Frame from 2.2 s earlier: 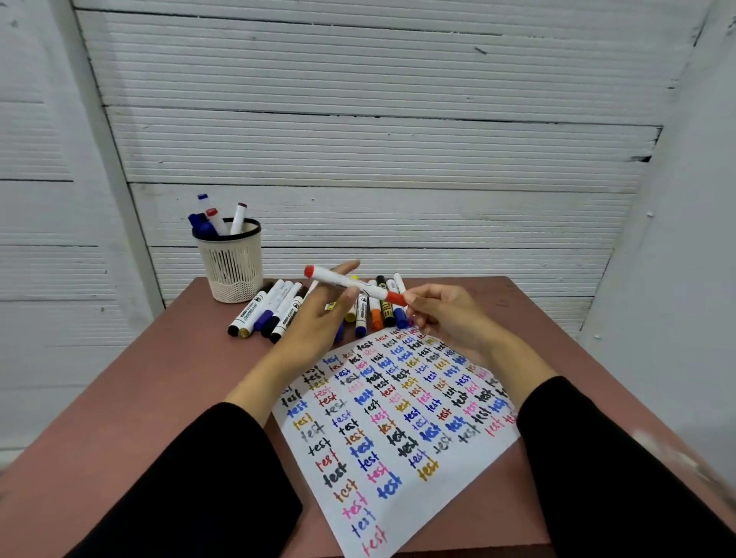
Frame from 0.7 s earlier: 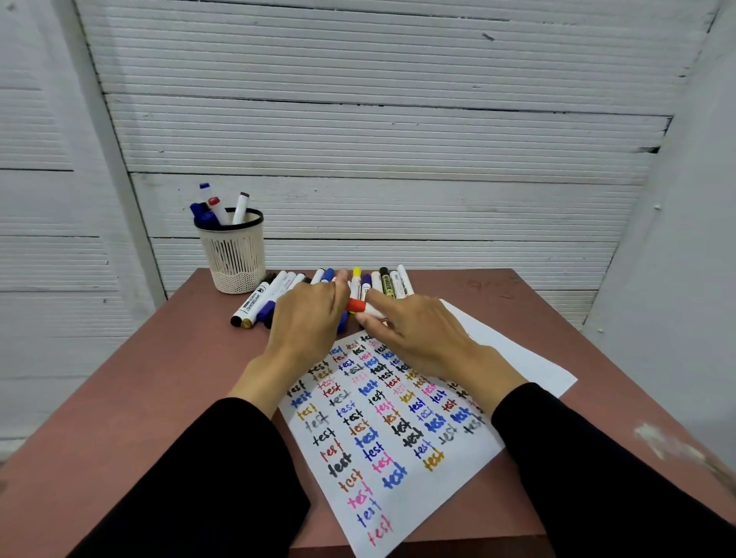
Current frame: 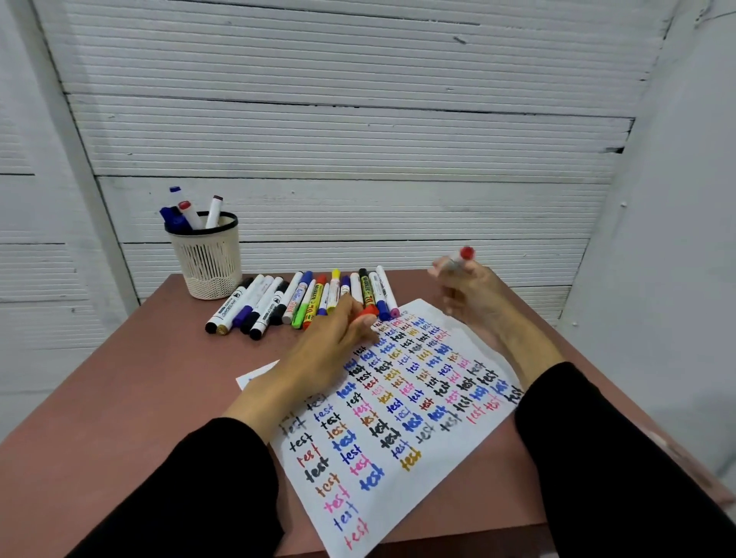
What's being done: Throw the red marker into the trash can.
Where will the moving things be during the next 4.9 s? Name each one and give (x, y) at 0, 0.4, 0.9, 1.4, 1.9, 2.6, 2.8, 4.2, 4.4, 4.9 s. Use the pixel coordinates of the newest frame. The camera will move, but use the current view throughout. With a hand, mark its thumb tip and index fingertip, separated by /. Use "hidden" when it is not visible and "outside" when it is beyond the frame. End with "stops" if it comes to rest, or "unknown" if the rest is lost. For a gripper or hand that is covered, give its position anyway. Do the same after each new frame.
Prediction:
white marker with red cap: (455, 263) (458, 294) (456, 298) (455, 297) (454, 296) (475, 283) (450, 290) (382, 299) (376, 300) (366, 299)
left hand: (374, 314)/(367, 325) (365, 307)/(355, 316) (361, 305)/(352, 317) (362, 306)/(352, 316) (362, 307)/(351, 317) (368, 313)/(355, 311) (359, 308)/(351, 303) (335, 287)/(332, 314) (332, 285)/(332, 309) (331, 273)/(325, 298)
right hand: (428, 271)/(432, 267) (413, 290)/(419, 310) (423, 316)/(437, 311) (425, 313)/(438, 307) (426, 311)/(440, 304) (434, 269)/(439, 296) (434, 266)/(403, 290) (400, 303)/(400, 295) (390, 302)/(387, 295) (386, 293)/(389, 322)

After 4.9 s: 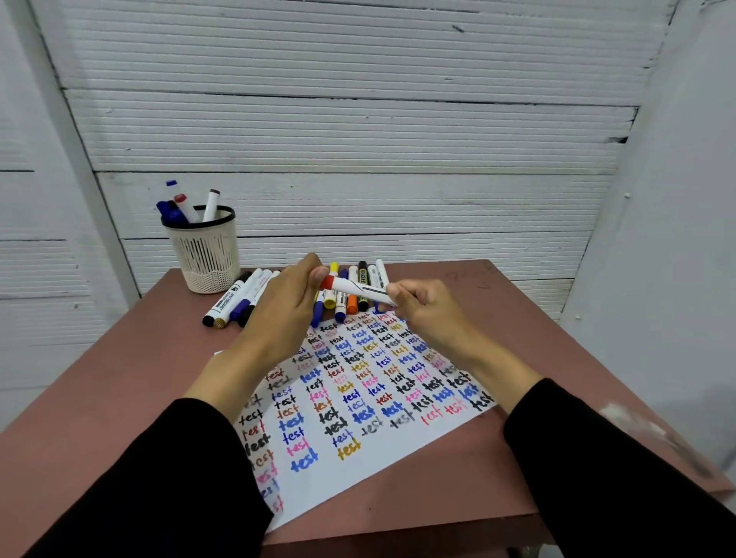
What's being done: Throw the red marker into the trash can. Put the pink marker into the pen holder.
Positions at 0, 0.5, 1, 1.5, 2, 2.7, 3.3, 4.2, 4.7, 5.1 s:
white marker with red cap: (362, 291) (533, 237) outside outside hidden hidden hidden hidden hidden hidden
white marker with pink end: (383, 276) (383, 276) (383, 276) (383, 276) (383, 276) (383, 276) (384, 277) (379, 280) (357, 311) (359, 312)
left hand: (326, 264)/(321, 290) (494, 235)/(487, 243) (672, 392)/(660, 404) (654, 391)/(661, 413) (661, 385)/(658, 392) (342, 322)/(330, 311) (343, 340)/(331, 304) (335, 277)/(328, 288) (334, 276)/(316, 328) (331, 274)/(321, 314)
right hand: (382, 285)/(386, 313) (587, 217)/(564, 226) outside outside (698, 543)/(689, 544) (446, 324)/(435, 334) (385, 289)/(394, 293) (412, 276)/(398, 275) (341, 314)/(356, 309) (347, 312)/(354, 313)

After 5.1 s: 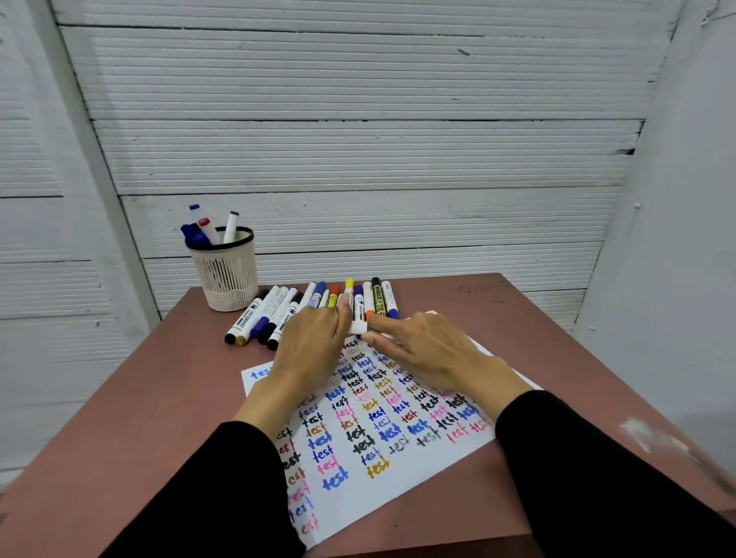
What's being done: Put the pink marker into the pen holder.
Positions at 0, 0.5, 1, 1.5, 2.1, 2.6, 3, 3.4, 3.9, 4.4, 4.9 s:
white marker with pink end: (375, 328) (418, 299) (451, 314) (487, 298) (484, 301) (483, 304) (484, 301) (486, 298) (484, 298) (470, 296) (390, 274)
left hand: (351, 294)/(339, 331) (375, 300)/(353, 329) (387, 327)/(385, 336) (386, 329)/(382, 338) (381, 335)/(372, 341) (381, 334)/(376, 342) (380, 333)/(372, 343) (380, 333)/(374, 340) (382, 332)/(371, 342) (367, 315)/(354, 315) (305, 298)/(308, 289)
right hand: (365, 330)/(371, 330) (421, 299)/(408, 303) (451, 324)/(428, 275) (441, 306)/(440, 314) (442, 328)/(455, 336) (442, 326)/(454, 339) (447, 326)/(459, 333) (450, 323)/(463, 323) (454, 320)/(468, 323) (410, 289)/(427, 310) (362, 263)/(360, 269)

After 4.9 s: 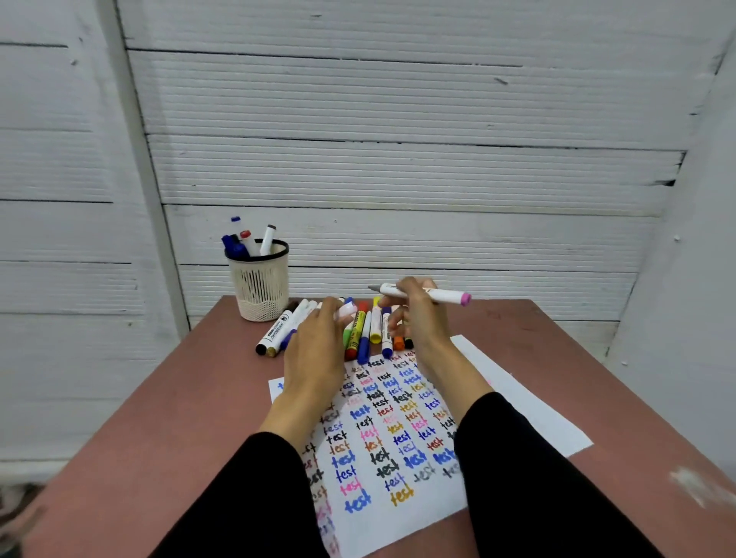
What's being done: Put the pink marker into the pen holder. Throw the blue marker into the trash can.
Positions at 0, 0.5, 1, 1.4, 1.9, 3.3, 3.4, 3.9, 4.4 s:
white marker with pink end: (423, 295) (420, 302) (408, 310) (429, 311) (422, 306) (273, 237) (277, 246) stops
white marker with blue cap: (421, 325) (421, 325) (421, 325) (421, 325) (421, 325) (421, 325) (421, 325) (421, 315) (417, 289)
left hand: (338, 314)/(341, 304) (342, 315)/(340, 308) (357, 321)/(358, 313) (390, 319)/(383, 324) (378, 315)/(370, 331) (273, 219)/(265, 213) (273, 229)/(265, 227) (355, 320)/(346, 309) (374, 311)/(361, 297)
right hand: (397, 282)/(394, 288) (403, 285)/(401, 302) (417, 287)/(408, 306) (433, 296)/(430, 310) (421, 293)/(424, 302) (360, 340)/(353, 324) (362, 339)/(354, 324) (424, 333)/(408, 326) (453, 291)/(457, 284)

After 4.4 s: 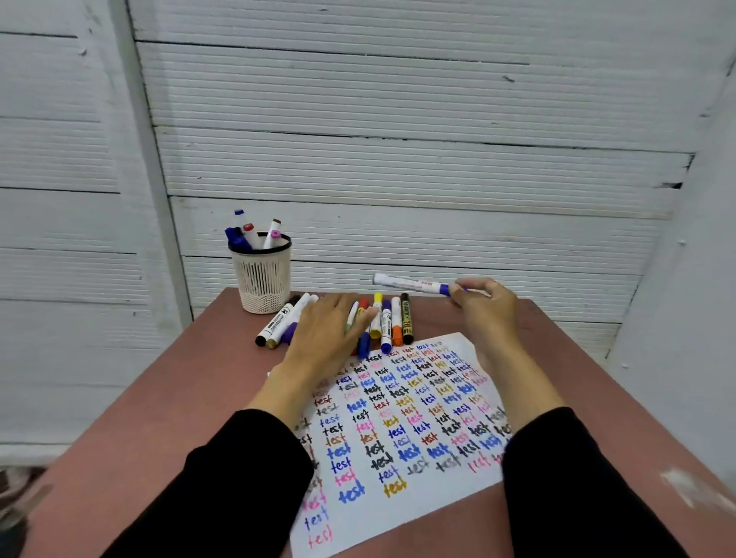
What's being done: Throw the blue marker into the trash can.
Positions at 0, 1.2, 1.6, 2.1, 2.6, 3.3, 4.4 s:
white marker with blue cap: (416, 285) (408, 316) (394, 336) (474, 322) (506, 324) (501, 341) (506, 338)
left hand: (373, 306)/(361, 292) (383, 294)/(381, 326) (374, 299)/(358, 345) (407, 320)/(400, 323) (406, 325)/(416, 336) (403, 319)/(404, 323) (404, 321)/(405, 330)
right hand: (452, 288)/(456, 281) (423, 297)/(419, 304) (382, 326)/(389, 350) (465, 299)/(458, 294) (470, 317)/(470, 330) (468, 360)/(481, 353) (478, 352)/(491, 351)

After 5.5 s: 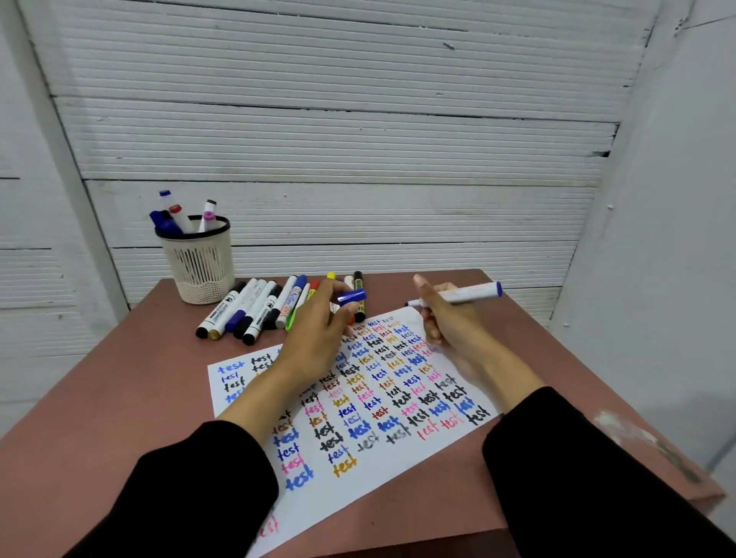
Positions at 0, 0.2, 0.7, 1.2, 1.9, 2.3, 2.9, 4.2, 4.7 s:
white marker with blue cap: (457, 296) (430, 279) (411, 271) (401, 271) (391, 279) (376, 278) (315, 287) (532, 269) (706, 435)
left hand: (353, 299)/(354, 292) (334, 280)/(335, 278) (322, 271)/(318, 269) (327, 283)/(331, 279) (350, 286)/(348, 319) (338, 280)/(343, 299) (277, 260)/(275, 257) (488, 274)/(489, 266) (622, 381)/(619, 379)
right hand: (416, 276)/(428, 300) (383, 272)/(399, 271) (396, 239)/(370, 263) (375, 247)/(378, 274) (365, 255)/(378, 273) (401, 234)/(379, 253) (327, 301)/(323, 292) (574, 252)/(572, 262) outside

